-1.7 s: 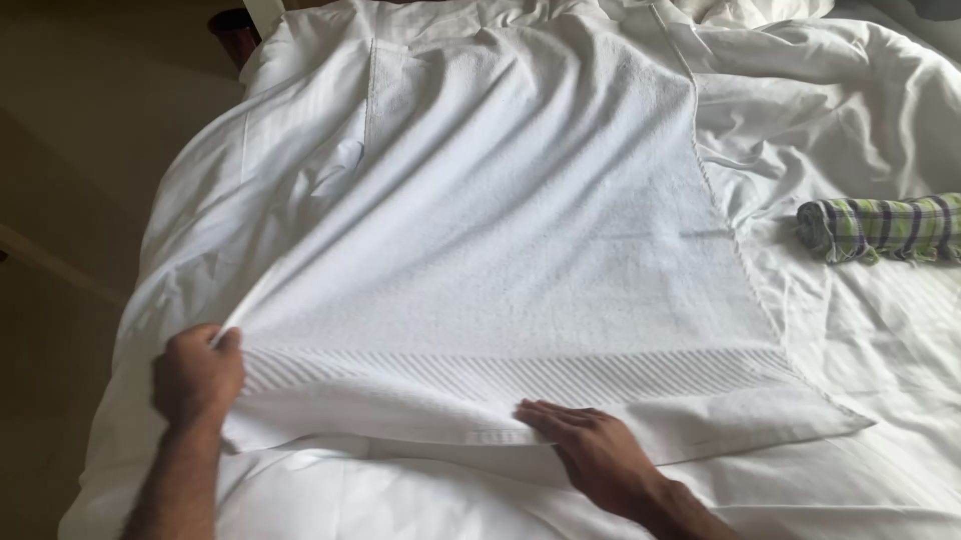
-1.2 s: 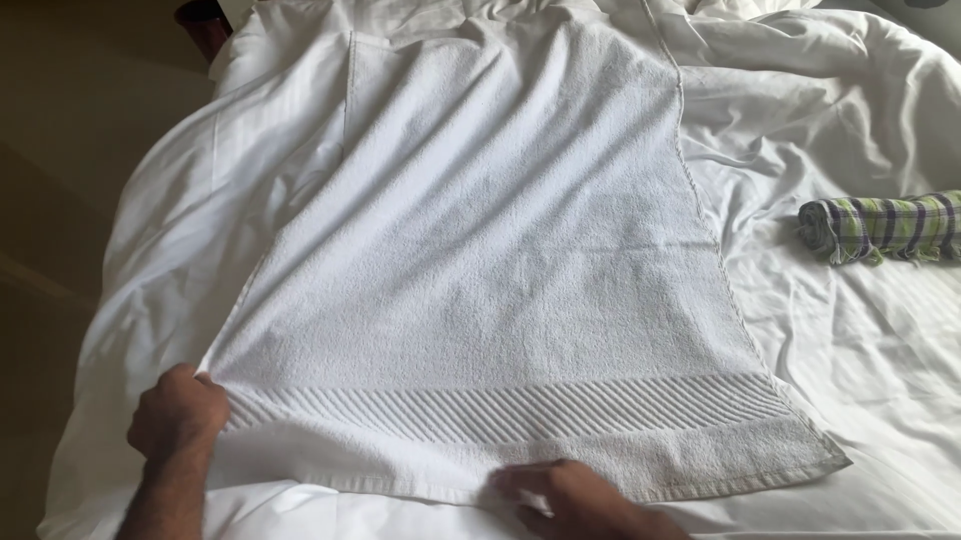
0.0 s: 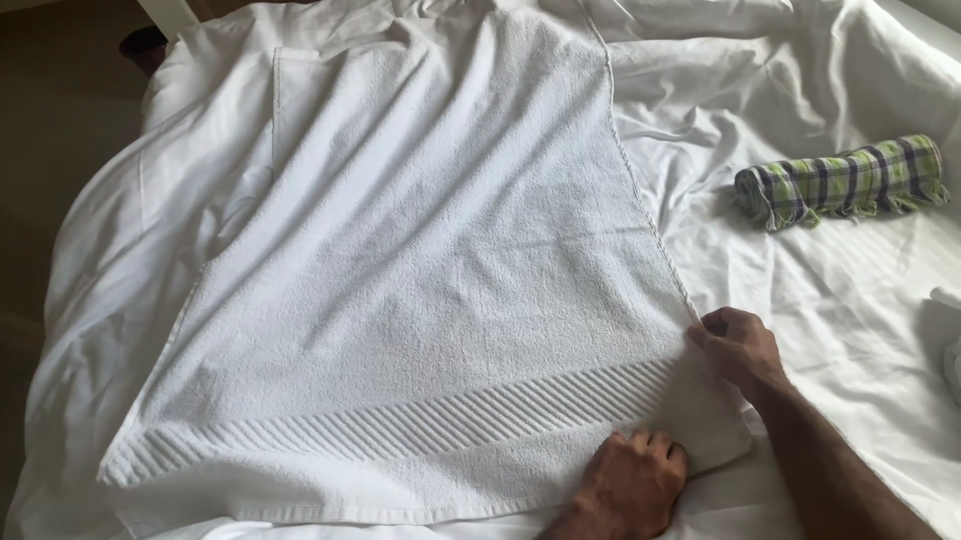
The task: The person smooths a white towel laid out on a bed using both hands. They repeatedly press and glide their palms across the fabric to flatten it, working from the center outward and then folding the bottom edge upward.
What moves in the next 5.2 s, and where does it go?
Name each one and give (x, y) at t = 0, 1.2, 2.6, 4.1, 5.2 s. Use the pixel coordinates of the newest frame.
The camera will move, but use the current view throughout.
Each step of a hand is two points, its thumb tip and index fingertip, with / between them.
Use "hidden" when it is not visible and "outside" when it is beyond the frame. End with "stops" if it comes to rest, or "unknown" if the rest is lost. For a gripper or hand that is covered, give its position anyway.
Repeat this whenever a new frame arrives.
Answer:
left hand: (666, 493)/(663, 464) (696, 506)/(682, 502) (426, 342)/(397, 307) (451, 317)/(433, 282) (461, 296)/(450, 261)
right hand: (691, 331)/(701, 329) (727, 373)/(733, 372) (542, 343)/(567, 299) (495, 325)/(511, 281) (467, 300)/(472, 262)

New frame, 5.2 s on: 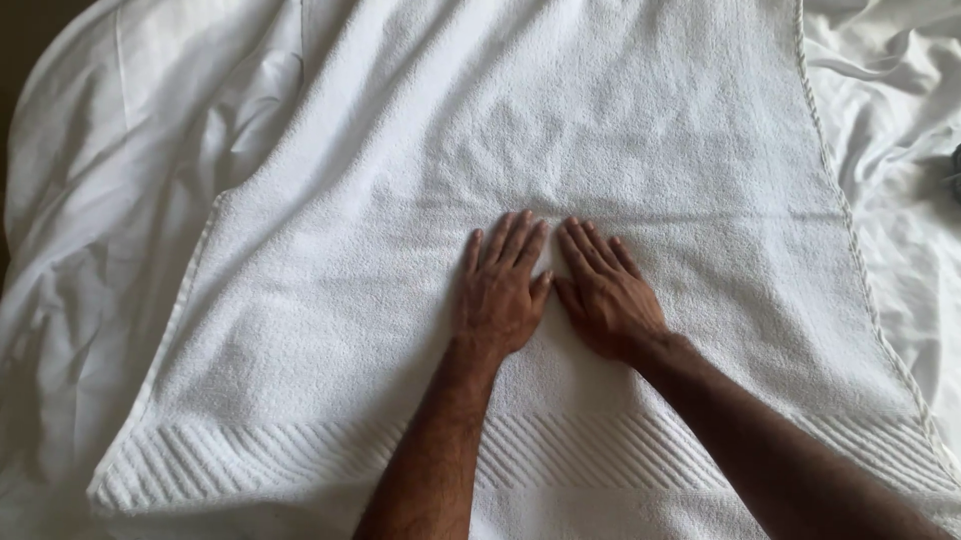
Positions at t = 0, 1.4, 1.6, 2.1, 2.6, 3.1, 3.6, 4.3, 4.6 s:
white towel: (538, 192) (561, 192) (555, 206) (562, 216) (565, 212) (560, 208) (552, 191) (557, 193) (551, 184)
left hand: (549, 271)/(537, 219) (500, 350)/(456, 300) (502, 378)/(455, 329) (503, 414)/(450, 363) (548, 433)/(480, 378) (655, 478)/(637, 406) (591, 414)/(561, 347) (585, 425)/(529, 365) (715, 475)/(681, 391)
right hand: (558, 278)/(568, 224) (631, 372)/(663, 310) (641, 403)/(673, 337) (651, 435)/(681, 366) (661, 456)/(696, 386) (651, 474)/(666, 400) (684, 426)/(714, 357) (735, 413)/(788, 352) (739, 404)/(809, 340)

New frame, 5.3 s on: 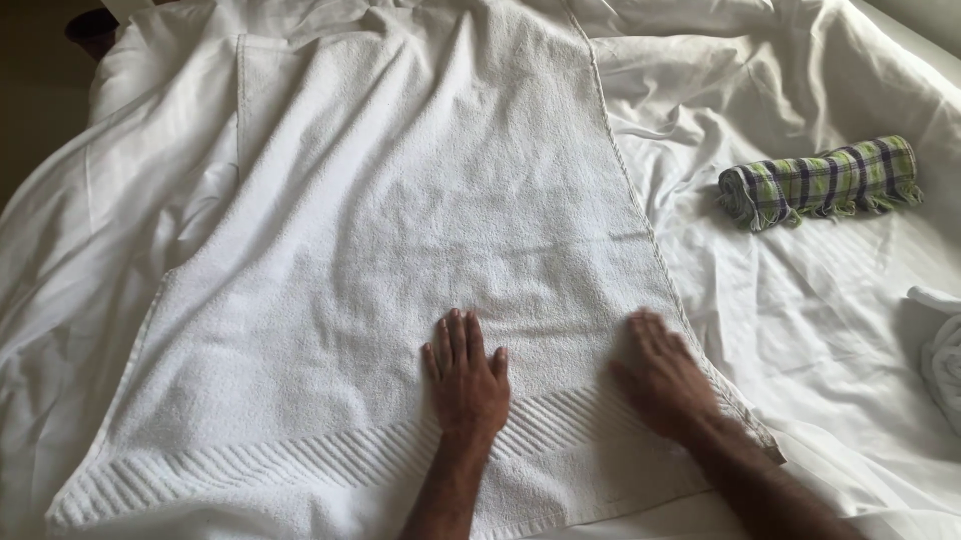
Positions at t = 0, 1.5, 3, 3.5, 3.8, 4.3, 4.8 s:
white towel: (417, 233) (422, 233) (417, 226) (424, 226) (424, 226) (425, 236) (439, 236)
left hand: (507, 347)/(471, 310) (498, 312)/(466, 279) (563, 272)/(540, 237) (521, 281)/(489, 249) (507, 297)/(474, 265) (484, 341)/(451, 306) (493, 370)/(450, 334)
right hand: (613, 363)/(639, 314) (625, 312)/(651, 280) (580, 270)/(605, 232) (621, 270)/(652, 240) (621, 283)/(653, 250) (626, 308)/(658, 276) (550, 357)/(558, 303)

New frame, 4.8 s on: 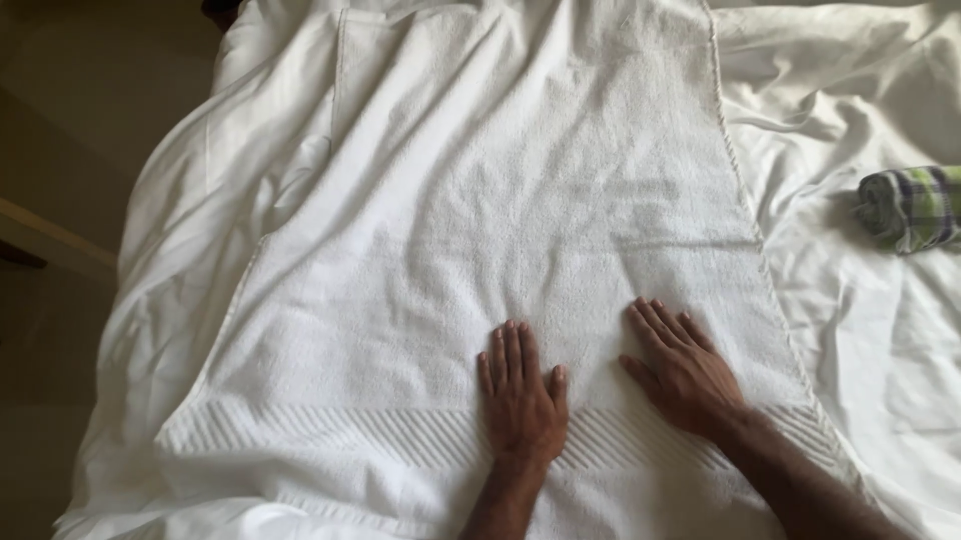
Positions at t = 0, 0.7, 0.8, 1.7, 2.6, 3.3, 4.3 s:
left hand: (560, 365)/(518, 323) (613, 321)/(597, 279) (608, 305)/(595, 265) (509, 284)/(482, 249) (455, 349)/(417, 317) (502, 391)/(466, 347) (385, 390)/(340, 359)
right hand: (622, 360)/(637, 303) (615, 315)/(615, 271) (615, 308)/(619, 259) (674, 276)/(710, 237) (697, 341)/(744, 301) (667, 394)/(710, 335) (722, 384)/(776, 373)

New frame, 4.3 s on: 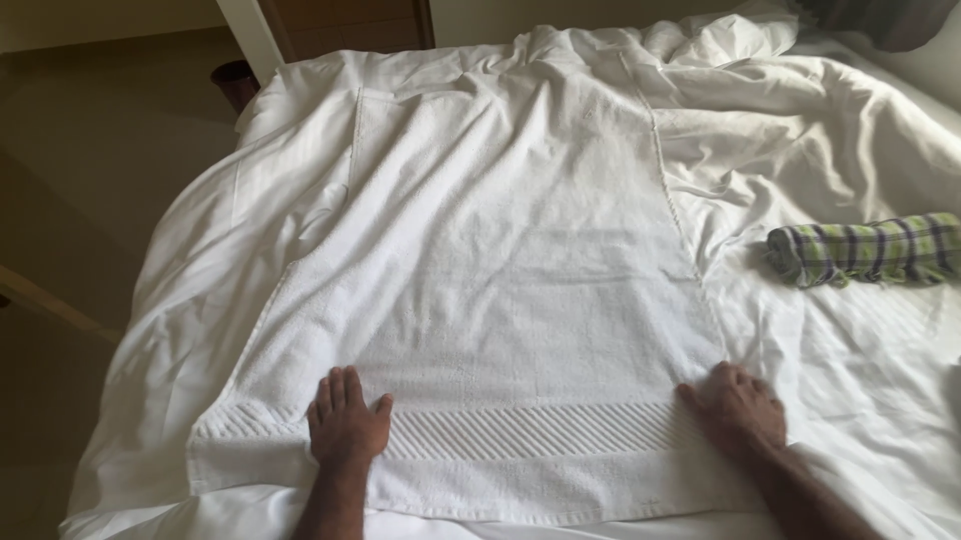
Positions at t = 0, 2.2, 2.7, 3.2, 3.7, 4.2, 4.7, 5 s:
white towel: (499, 262) (548, 275) (547, 281) (550, 262) (555, 263) (561, 259) stops
left hand: (389, 393)/(348, 365) (306, 473)/(276, 473) (448, 412)/(433, 367) (482, 380)/(457, 338) (460, 374)/(421, 338) (434, 378)/(385, 351) (424, 394)/(375, 364) (398, 403)/(356, 365)

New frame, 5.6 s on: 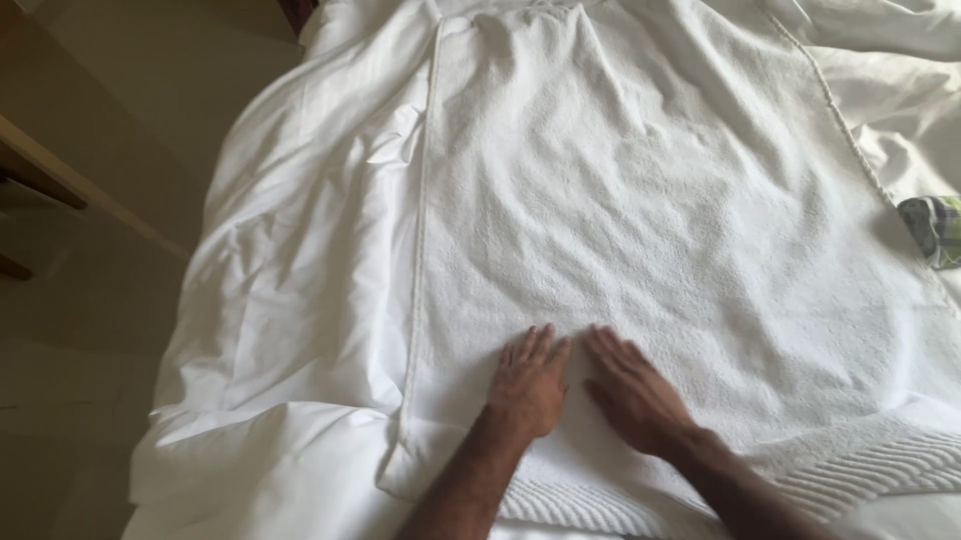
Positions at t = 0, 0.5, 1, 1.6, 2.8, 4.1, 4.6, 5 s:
left hand: (559, 378)/(550, 332) (534, 351)/(497, 310) (483, 338)/(432, 313) (580, 357)/(562, 316) (535, 344)/(490, 310) (595, 380)/(565, 331) (556, 351)/(512, 315) (517, 337)/(471, 308)
right hand: (590, 379)/(594, 331) (606, 358)/(629, 311) (645, 354)/(674, 311) (589, 356)/(589, 311) (656, 349)/(687, 306) (666, 361)/(693, 319) (693, 367)/(711, 314) (730, 355)/(750, 306)

